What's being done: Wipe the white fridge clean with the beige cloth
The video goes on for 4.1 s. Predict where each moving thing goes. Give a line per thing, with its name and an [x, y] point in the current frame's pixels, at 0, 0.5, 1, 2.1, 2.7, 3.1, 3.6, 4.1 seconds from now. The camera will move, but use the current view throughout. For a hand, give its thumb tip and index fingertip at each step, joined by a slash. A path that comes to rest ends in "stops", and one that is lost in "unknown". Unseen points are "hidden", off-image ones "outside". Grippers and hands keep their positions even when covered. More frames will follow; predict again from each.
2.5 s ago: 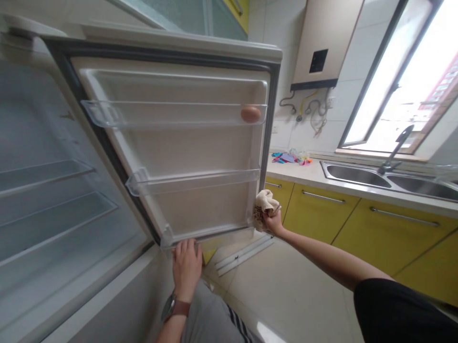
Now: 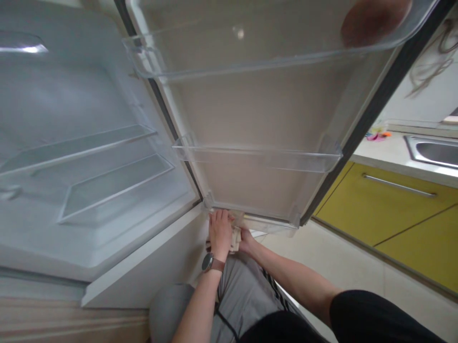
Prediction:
beige patterned cloth: [235, 238] [296, 240] [322, 208] [363, 128] outside outside outside outside
left hand: [230, 218]/[231, 218] [234, 214]/[234, 216] [234, 214]/[233, 216] [235, 212]/[234, 211] stops
right hand: [228, 225]/[219, 227] [305, 233]/[297, 231] [315, 213]/[316, 208] [372, 114]/[366, 111] outside outside outside outside

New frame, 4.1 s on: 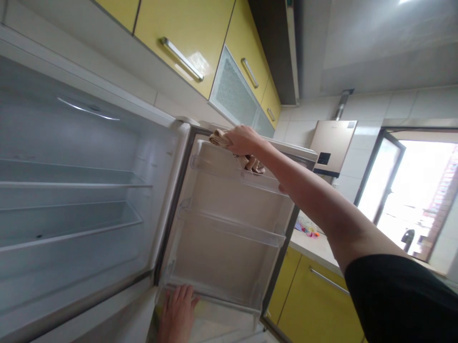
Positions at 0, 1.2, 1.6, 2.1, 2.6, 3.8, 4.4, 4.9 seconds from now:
beige patterned cloth: [229, 146] [223, 143] [261, 152] [281, 157] [300, 162] [301, 163] [295, 165] [288, 164]
right hand: [231, 145]/[231, 142] [223, 141]/[223, 136] [260, 151]/[261, 148] unknown

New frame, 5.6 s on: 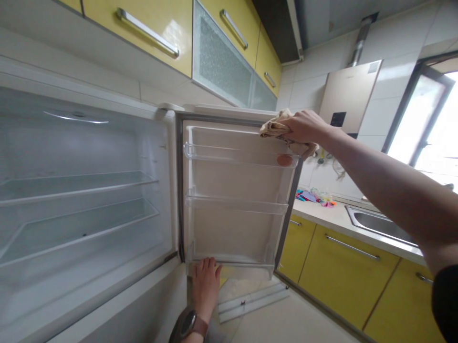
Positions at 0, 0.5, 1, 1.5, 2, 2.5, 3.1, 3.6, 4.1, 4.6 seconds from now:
beige patterned cloth: [282, 131] [281, 131] [259, 129] [232, 128] [222, 132] [218, 133] [236, 96] [374, 48] [308, 121] [319, 151]
left hand: [217, 266]/[215, 263] [217, 267]/[215, 263] [216, 267]/[215, 265] [214, 270]/[213, 268] [208, 274]/[210, 270] [207, 275]/[209, 270] [211, 271]/[211, 268] stops
right hand: [286, 135]/[285, 129] [283, 135]/[283, 130] [261, 133]/[260, 129] [229, 129]/[229, 124] [214, 127]/[215, 120] [208, 125]/[207, 118] [240, 87]/[240, 90] [390, 46]/[417, 30] [305, 125]/[309, 121] [318, 157]/[318, 153]

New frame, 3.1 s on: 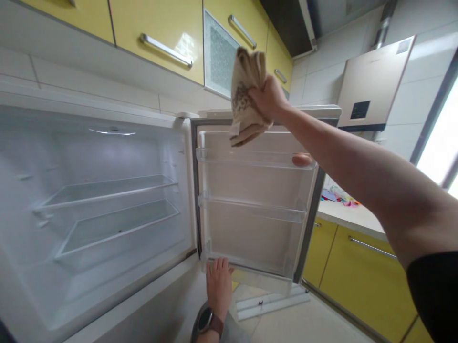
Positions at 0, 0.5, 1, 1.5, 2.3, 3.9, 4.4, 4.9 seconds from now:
beige patterned cloth: [248, 98] [401, 29] [323, 116] [338, 147] [309, 251] hidden [309, 246] [321, 195]
right hand: [251, 90]/[251, 91] [420, 25]/[457, 1] [320, 121]/[325, 116] [337, 154]/[336, 149] [304, 253]/[303, 247] unknown

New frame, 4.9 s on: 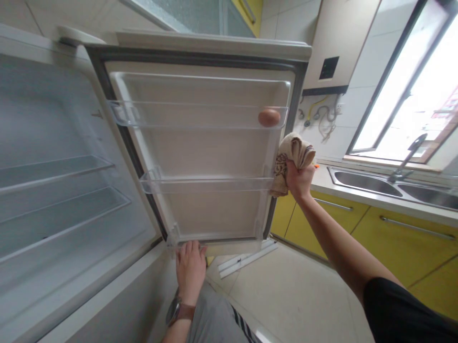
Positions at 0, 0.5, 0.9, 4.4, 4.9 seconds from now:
beige patterned cloth: [290, 162] [300, 106] [296, 83] [156, 214] [109, 295]
left hand: [203, 247]/[200, 249] [203, 246]/[201, 246] [203, 245]/[201, 241] [201, 249]/[202, 244] [191, 255]/[197, 235]
right hand: [289, 160]/[288, 161] [302, 100]/[299, 108] [293, 68]/[297, 69] [145, 238]/[147, 237] [113, 289]/[109, 290]

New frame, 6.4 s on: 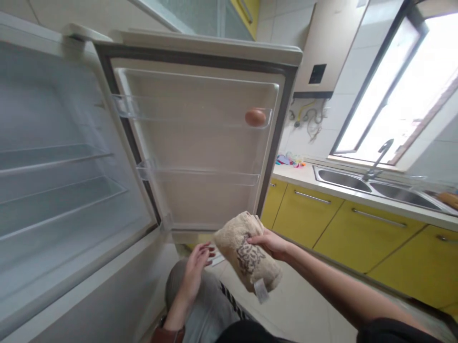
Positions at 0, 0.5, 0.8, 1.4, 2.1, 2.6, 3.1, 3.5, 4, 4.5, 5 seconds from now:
beige patterned cloth: [247, 252] [307, 188] [298, 155] [267, 182] [258, 215] [272, 175] [286, 129] [274, 164] [263, 201] [258, 216] [256, 222]
left hand: [207, 251]/[207, 246] [197, 236]/[196, 233] [199, 233]/[197, 235] [200, 232]/[199, 232] [199, 234]/[198, 232] [196, 237]/[195, 236] [196, 237]/[196, 237] [195, 237]/[195, 236] [195, 236]/[194, 235] [197, 235]/[196, 234] [201, 232]/[199, 232]
right hand: [248, 243]/[243, 231] [312, 182]/[317, 175] [291, 156]/[300, 150] [263, 185]/[266, 178] [257, 215]/[255, 214] [269, 175]/[272, 167] [280, 130]/[285, 121] [269, 167]/[275, 156] [261, 204]/[259, 200] [256, 218]/[255, 214] [253, 224]/[254, 219]

